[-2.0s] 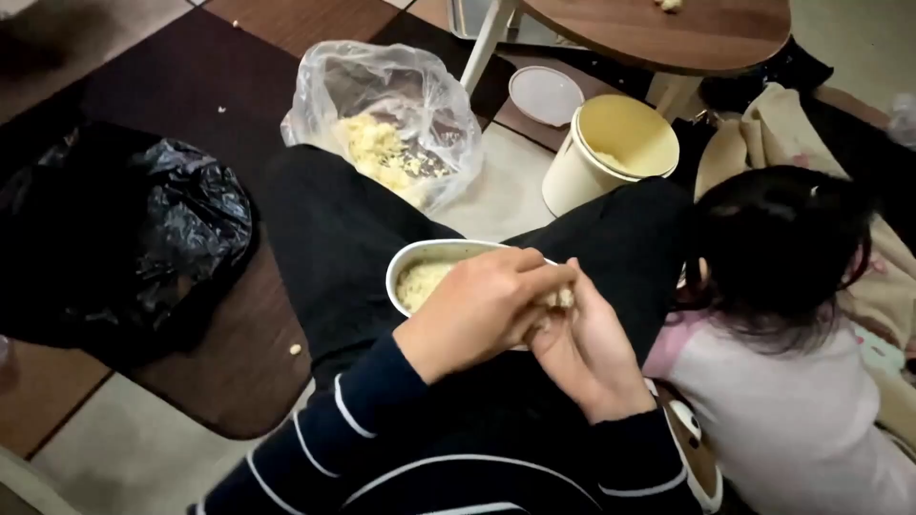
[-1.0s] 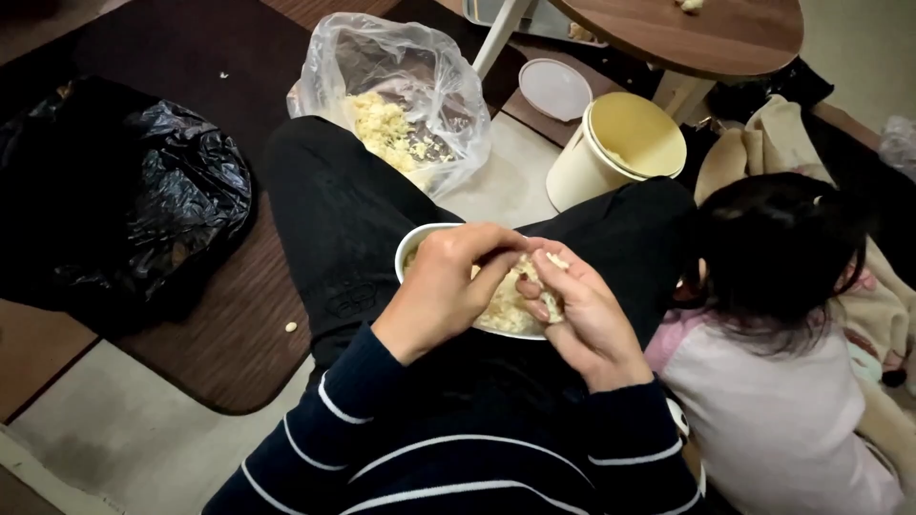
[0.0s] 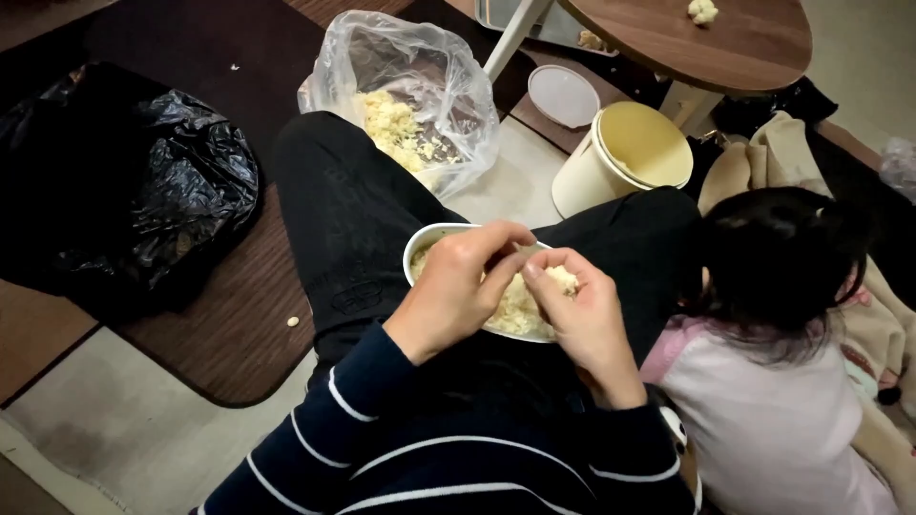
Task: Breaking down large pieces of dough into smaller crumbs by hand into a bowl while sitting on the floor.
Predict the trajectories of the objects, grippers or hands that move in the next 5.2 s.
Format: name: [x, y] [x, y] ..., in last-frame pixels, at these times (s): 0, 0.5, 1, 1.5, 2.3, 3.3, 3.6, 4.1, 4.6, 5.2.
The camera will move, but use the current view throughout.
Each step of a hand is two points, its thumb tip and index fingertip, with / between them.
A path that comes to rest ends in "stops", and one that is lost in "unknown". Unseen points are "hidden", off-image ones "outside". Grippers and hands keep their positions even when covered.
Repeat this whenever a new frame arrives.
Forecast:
left hand: [522, 262]/[533, 240] [509, 254]/[515, 250] [511, 259]/[516, 254] [520, 273]/[522, 269] [512, 261]/[511, 262] [517, 279]/[515, 266] [528, 277]/[529, 270] [539, 282]/[537, 277] [538, 276]/[536, 276] [540, 287]/[532, 281]
right hand: [526, 271]/[525, 266] [550, 264]/[543, 257] [551, 268]/[541, 261] [538, 276]/[545, 259] [546, 278]/[548, 251] [571, 252]/[544, 245] [566, 255]/[544, 245] [563, 258]/[544, 243] [550, 275]/[555, 239] [560, 264]/[560, 234]

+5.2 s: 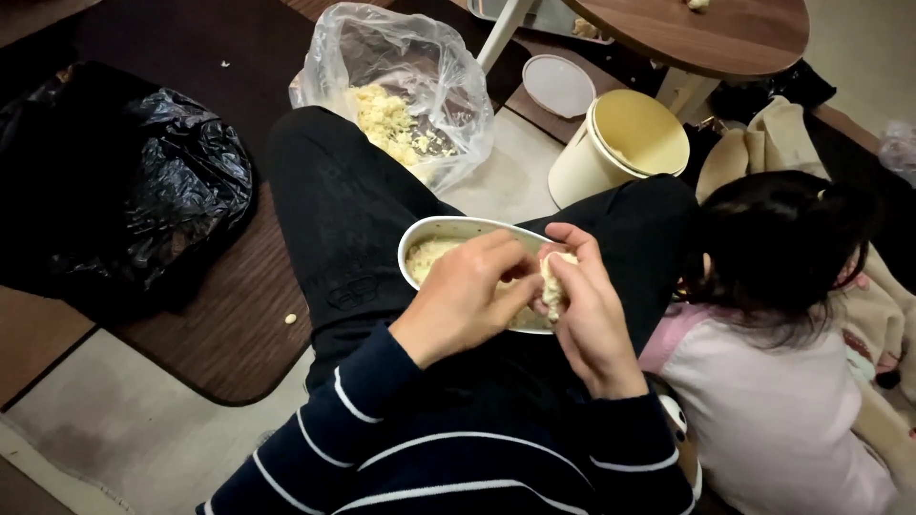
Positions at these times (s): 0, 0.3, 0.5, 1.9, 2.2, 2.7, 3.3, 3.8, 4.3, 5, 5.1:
left hand: [534, 280]/[526, 274] [522, 262]/[518, 267] [499, 246]/[494, 246] [515, 252]/[510, 255] [540, 276]/[533, 273] [530, 268]/[526, 266] [534, 272]/[531, 267] [520, 251]/[520, 251] [507, 258]/[513, 250] [511, 259]/[513, 255] [515, 264]/[513, 260]
right hand: [554, 257]/[553, 227] [544, 262]/[542, 229] [557, 258]/[557, 227] [557, 253]/[551, 225] [550, 259]/[539, 224] [542, 263]/[545, 222] [543, 258]/[552, 225] [538, 257]/[527, 252] [544, 257]/[538, 257] [534, 265]/[527, 254] [530, 268]/[526, 261]

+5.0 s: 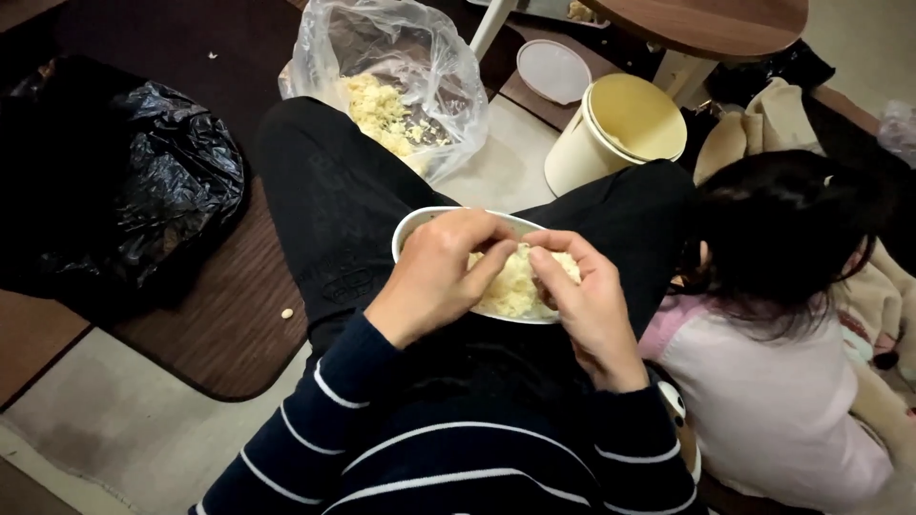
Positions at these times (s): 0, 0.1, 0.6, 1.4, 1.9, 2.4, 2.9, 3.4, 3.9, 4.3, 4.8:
pale lump of dough: [563, 266] [558, 268] [581, 274] [569, 264] [572, 261] [566, 259] [565, 263] stops
left hand: [506, 249]/[509, 245] [511, 254]/[509, 250] [479, 234]/[485, 229] [509, 239]/[512, 237] [515, 247]/[514, 245] [514, 248]/[519, 244] [519, 256]/[522, 251] [514, 248]/[506, 248] [516, 244]/[519, 242] [508, 242]/[529, 218] [518, 254]/[515, 249]
right hand: [531, 254]/[524, 243] [526, 258]/[522, 251] [562, 243]/[540, 249] [554, 252]/[551, 227] [546, 247]/[548, 229] [536, 247]/[541, 225] [534, 252]/[538, 224] [575, 226]/[543, 218] [535, 257]/[528, 229] [534, 254]/[531, 248] [533, 251]/[528, 250]

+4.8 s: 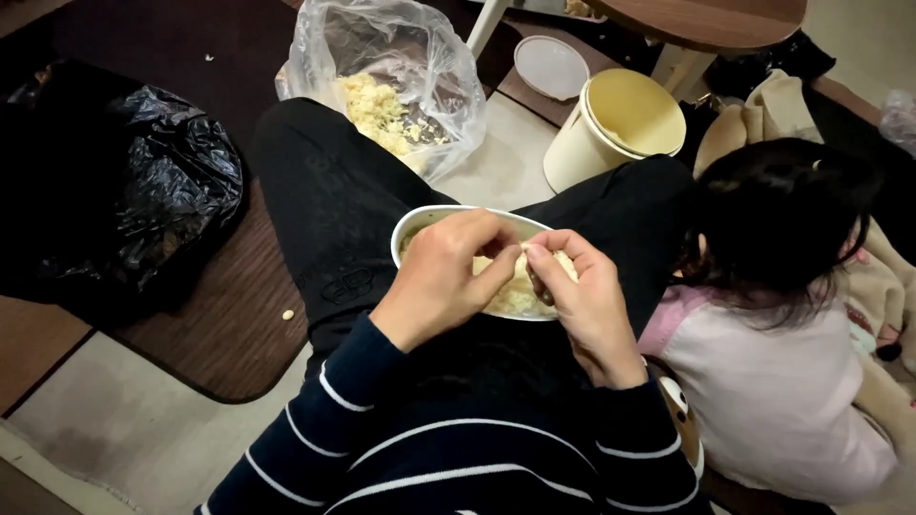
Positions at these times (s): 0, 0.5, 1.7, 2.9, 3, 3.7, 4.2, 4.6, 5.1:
pale lump of dough: [560, 263] [560, 269] [562, 265] [580, 265] [579, 266] [578, 272] [573, 282] [584, 267] [581, 269]
left hand: [514, 252]/[512, 247] [510, 250]/[514, 234] [510, 243]/[507, 242] [488, 234]/[484, 237] [490, 240]/[486, 244] [491, 237]/[486, 241] [512, 297]/[499, 293] [511, 278]/[503, 280] [511, 241]/[515, 243]
right hand: [530, 249]/[525, 248] [585, 219]/[551, 213] [535, 245]/[526, 252] [573, 240]/[559, 250] [564, 241]/[554, 246] [546, 254]/[539, 248] [580, 231]/[553, 236] [564, 241]/[550, 240] [550, 254]/[545, 250]

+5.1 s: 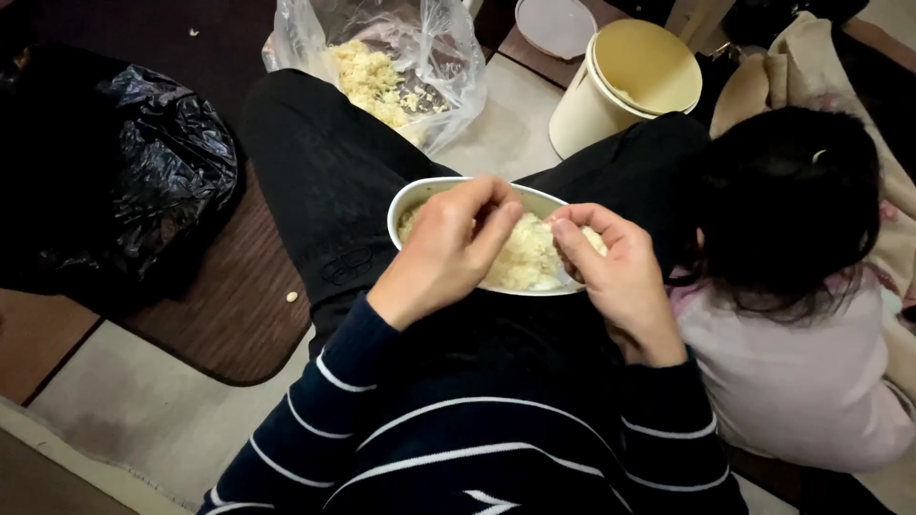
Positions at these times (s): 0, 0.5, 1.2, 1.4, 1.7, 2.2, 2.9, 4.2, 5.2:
pale lump of dough: [590, 240] [577, 241] [578, 240] [592, 238] [574, 244] [592, 242] [590, 238] [550, 239] [564, 242]
left hand: [513, 213]/[517, 216] [525, 238]/[524, 236] [523, 236]/[520, 235] [507, 222]/[508, 220] [525, 238]/[528, 229] [506, 219]/[508, 215] [506, 220]/[507, 217] [543, 244]/[531, 248] [526, 234]/[518, 231]
right hand: [556, 226]/[551, 222] [547, 224]/[539, 222] [556, 220]/[543, 222] [577, 217]/[564, 216] [543, 228]/[539, 223] [580, 214]/[565, 218] [558, 220]/[554, 219] [553, 235]/[532, 189] [540, 230]/[535, 226]

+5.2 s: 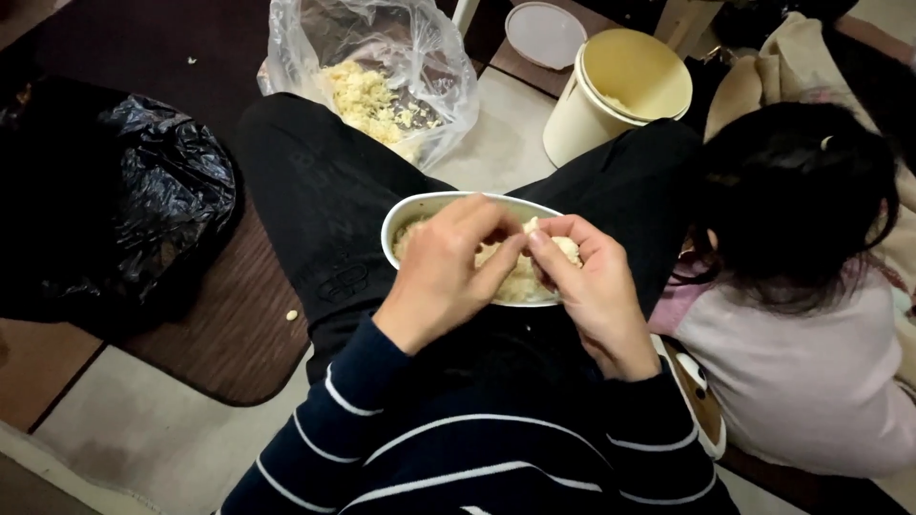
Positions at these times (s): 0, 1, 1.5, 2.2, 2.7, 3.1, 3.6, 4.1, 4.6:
pale lump of dough: [560, 249] [610, 251] [616, 243] [641, 238] [614, 239] [619, 241] [644, 239] [648, 241] [559, 239]
left hand: [521, 243]/[512, 240] [553, 336]/[557, 322] [481, 256]/[516, 221] [505, 322]/[504, 305] [512, 302]/[532, 277] [515, 318]/[519, 303] [539, 332]/[561, 316] [551, 332]/[583, 306] [498, 245]/[504, 216]
right hand: [536, 238]/[532, 234] [621, 216]/[606, 220] [620, 211]/[606, 218] [647, 208]/[634, 203] [617, 204]/[602, 210] [623, 205]/[608, 211] [652, 207]/[637, 207] [656, 208]/[645, 211] [546, 221]/[538, 213]

